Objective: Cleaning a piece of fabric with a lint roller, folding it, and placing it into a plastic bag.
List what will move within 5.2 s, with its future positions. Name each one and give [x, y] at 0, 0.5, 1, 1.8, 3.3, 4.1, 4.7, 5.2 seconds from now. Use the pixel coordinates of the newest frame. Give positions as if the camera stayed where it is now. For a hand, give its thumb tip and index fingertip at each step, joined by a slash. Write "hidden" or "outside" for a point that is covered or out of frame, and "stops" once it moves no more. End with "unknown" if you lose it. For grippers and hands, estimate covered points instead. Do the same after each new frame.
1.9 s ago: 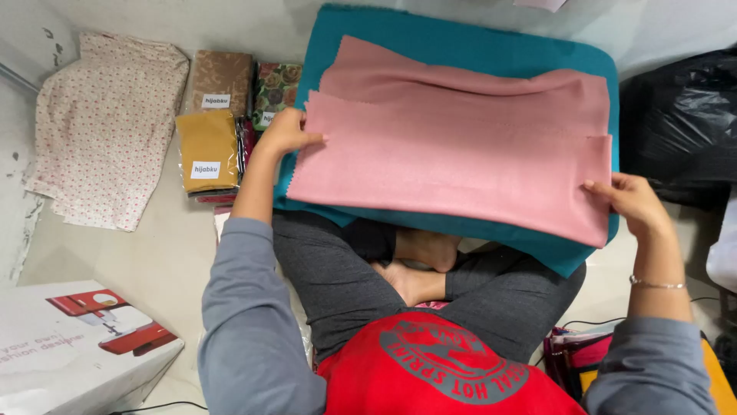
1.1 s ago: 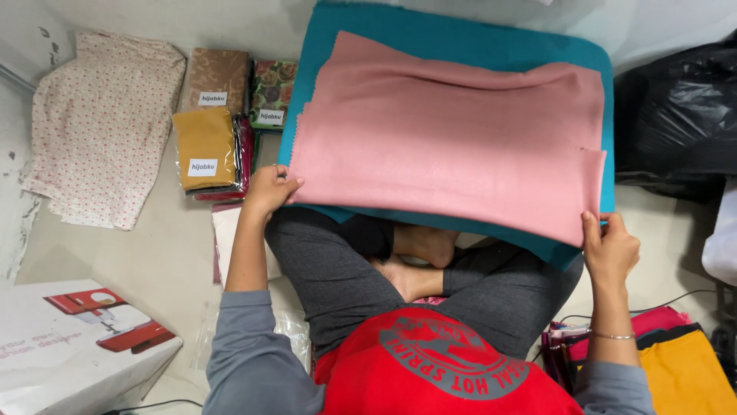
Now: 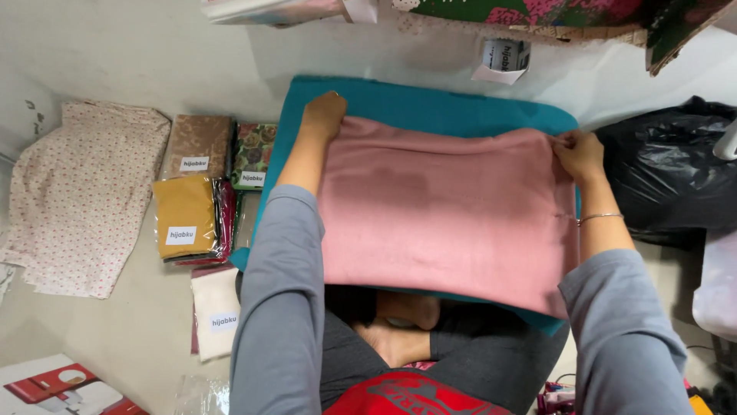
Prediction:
pink fabric: [447, 212] [436, 219] [432, 237] [456, 243] [440, 208] stops
white lint roller with gray handle: [729, 138] [729, 138] [729, 138] [729, 138] [729, 138] [729, 138] outside [345, 194]
left hand: [330, 120]/[336, 114] [294, 137]/[295, 134] [302, 289]/[298, 251] [257, 212]/[267, 204] [395, 195]/[392, 183] [398, 218]/[385, 175] [359, 210]/[340, 177] [285, 199]/[287, 169]
right hand: [556, 142]/[560, 131] [639, 186]/[639, 178] [583, 305]/[572, 293] [674, 243]/[671, 250] [419, 195]/[422, 174] [615, 193]/[640, 178] [732, 184]/outside [371, 243]/[362, 208]

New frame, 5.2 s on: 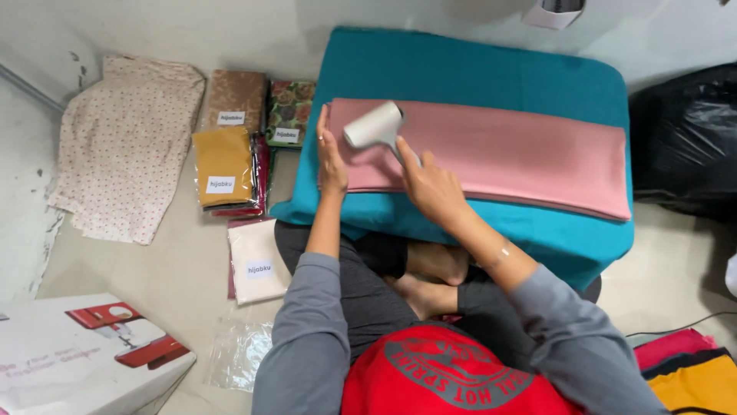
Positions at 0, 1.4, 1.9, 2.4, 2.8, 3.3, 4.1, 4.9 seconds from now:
white lint roller with gray handle: [380, 131] [464, 157] [506, 192] [605, 171] [610, 151] [603, 191] outside hidden
left hand: [323, 132]/[323, 106] [397, 165]/[370, 112] [399, 166]/[372, 113] [401, 167]/[376, 111] [400, 169]/[375, 113] [399, 166]/[374, 112] [399, 167]/[374, 115] [369, 198]/[378, 176]
right hand: [405, 179]/[399, 141] [471, 202]/[483, 164] [510, 239]/[527, 204] [594, 209]/[621, 186] [597, 190]/[626, 164] [591, 241]/[619, 213] outside [625, 175]/[653, 159]

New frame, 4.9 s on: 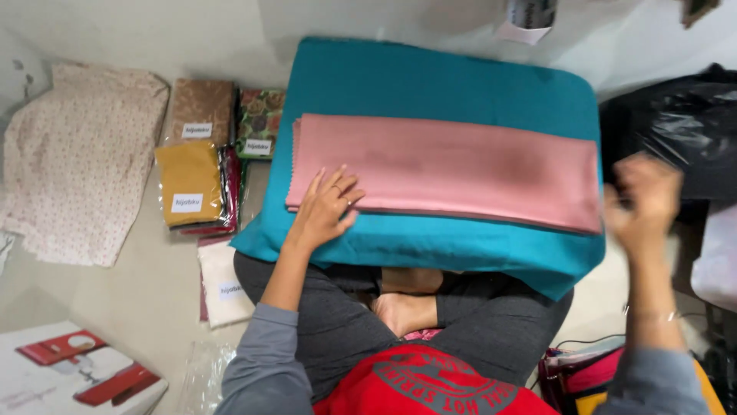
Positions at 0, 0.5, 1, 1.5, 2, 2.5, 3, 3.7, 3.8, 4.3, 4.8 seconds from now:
pink fabric: [444, 168] [446, 154] [449, 189] [430, 179] [434, 174] [424, 173] stops
white lint roller with gray handle: hidden hidden hidden hidden hidden outside outside [348, 143] [347, 140] [365, 174] [395, 194]
left hand: [353, 216]/[361, 193] [298, 180]/[302, 172] [263, 100]/[267, 103] [297, 113]/[290, 97] [371, 166]/[362, 132] [343, 157]/[331, 124] [341, 154]/[328, 123] [311, 141]/[311, 114] [309, 139]/[309, 113] [332, 151]/[325, 122] [332, 150]/[324, 123]
right hand: [603, 190]/[628, 175] [597, 202]/[591, 194] [633, 141]/[633, 143] [563, 133]/[576, 123] [430, 190]/[438, 151] [736, 130]/outside outside [370, 189]/[361, 152] [367, 186]/[360, 149] [380, 223]/[380, 185] [409, 241]/[413, 204]

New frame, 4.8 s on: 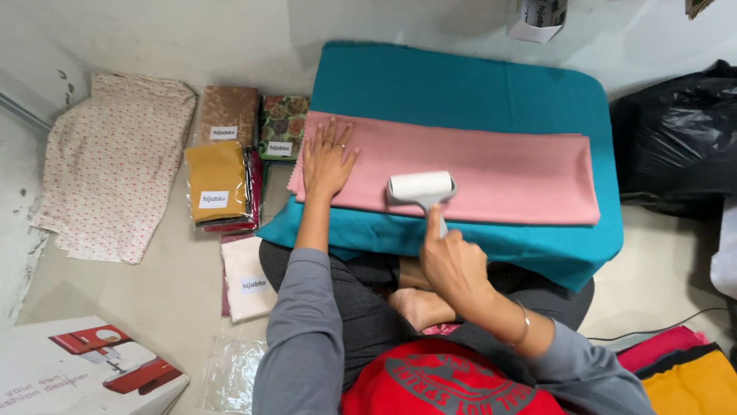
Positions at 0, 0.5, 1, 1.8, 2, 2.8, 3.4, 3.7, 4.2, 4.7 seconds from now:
white lint roller with gray handle: [423, 193] [459, 147] [520, 148] [580, 140] [578, 175] [429, 158] [364, 172] [447, 151] [482, 206] [586, 159]
left hand: [357, 151]/[350, 124] [357, 151]/[350, 124] [357, 150]/[351, 122] [357, 149]/[350, 122] [357, 148]/[351, 121] [335, 144]/[328, 123] [321, 142]/[319, 122] [346, 160]/[327, 128] stops
right hand: [437, 239]/[441, 202] [464, 186]/[472, 152] [514, 182]/[532, 157] [571, 177]/[596, 155] [572, 213]/[595, 188] [465, 207]/[458, 170] [391, 219]/[383, 183] [456, 197]/[462, 161] [492, 255]/[502, 218] [581, 195]/[602, 173]

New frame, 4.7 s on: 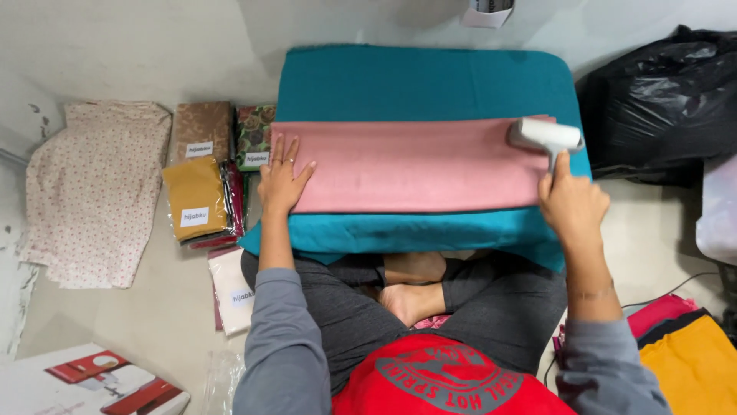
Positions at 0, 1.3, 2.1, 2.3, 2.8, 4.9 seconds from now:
white lint roller with gray handle: [549, 139] [484, 126] [389, 129] [381, 162] [303, 132] hidden
left hand: [315, 167]/[297, 139] [297, 167]/[293, 143] [277, 173]/[281, 146] [273, 175]/[278, 148] [270, 173]/[264, 146] [348, 141]/[348, 114]
right hand: [548, 175]/[565, 152] [489, 166]/[501, 137] [404, 169]/[406, 136] [394, 197]/[393, 163] [327, 164]/[318, 134] outside

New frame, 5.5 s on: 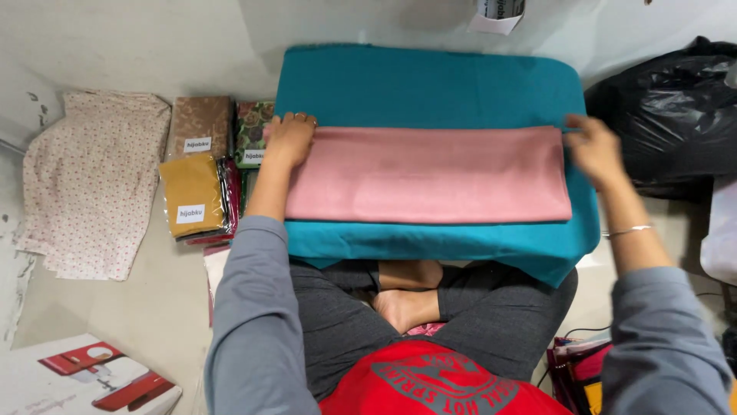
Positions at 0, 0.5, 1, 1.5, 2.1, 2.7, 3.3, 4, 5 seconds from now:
pink fabric: [420, 174] [411, 188] [437, 135] [418, 187] [420, 191] [419, 188] [415, 185] [332, 183] [328, 187]
left hand: [312, 137]/[312, 124] [273, 152]/[282, 146] [233, 153]/[236, 145] [356, 227]/[351, 212] [413, 244]/[409, 231] [459, 210]/[448, 205] [478, 238]/[476, 187] [289, 174]/[310, 157] [266, 202]/[247, 166]
right hand: [570, 134]/[570, 117] [545, 163]/[549, 149] [634, 170]/[643, 159] [563, 247]/[560, 232] [571, 249]/[570, 236] [576, 242]/[577, 237] [560, 205]/[568, 199] [340, 235]/[323, 194] [386, 240]/[376, 212]

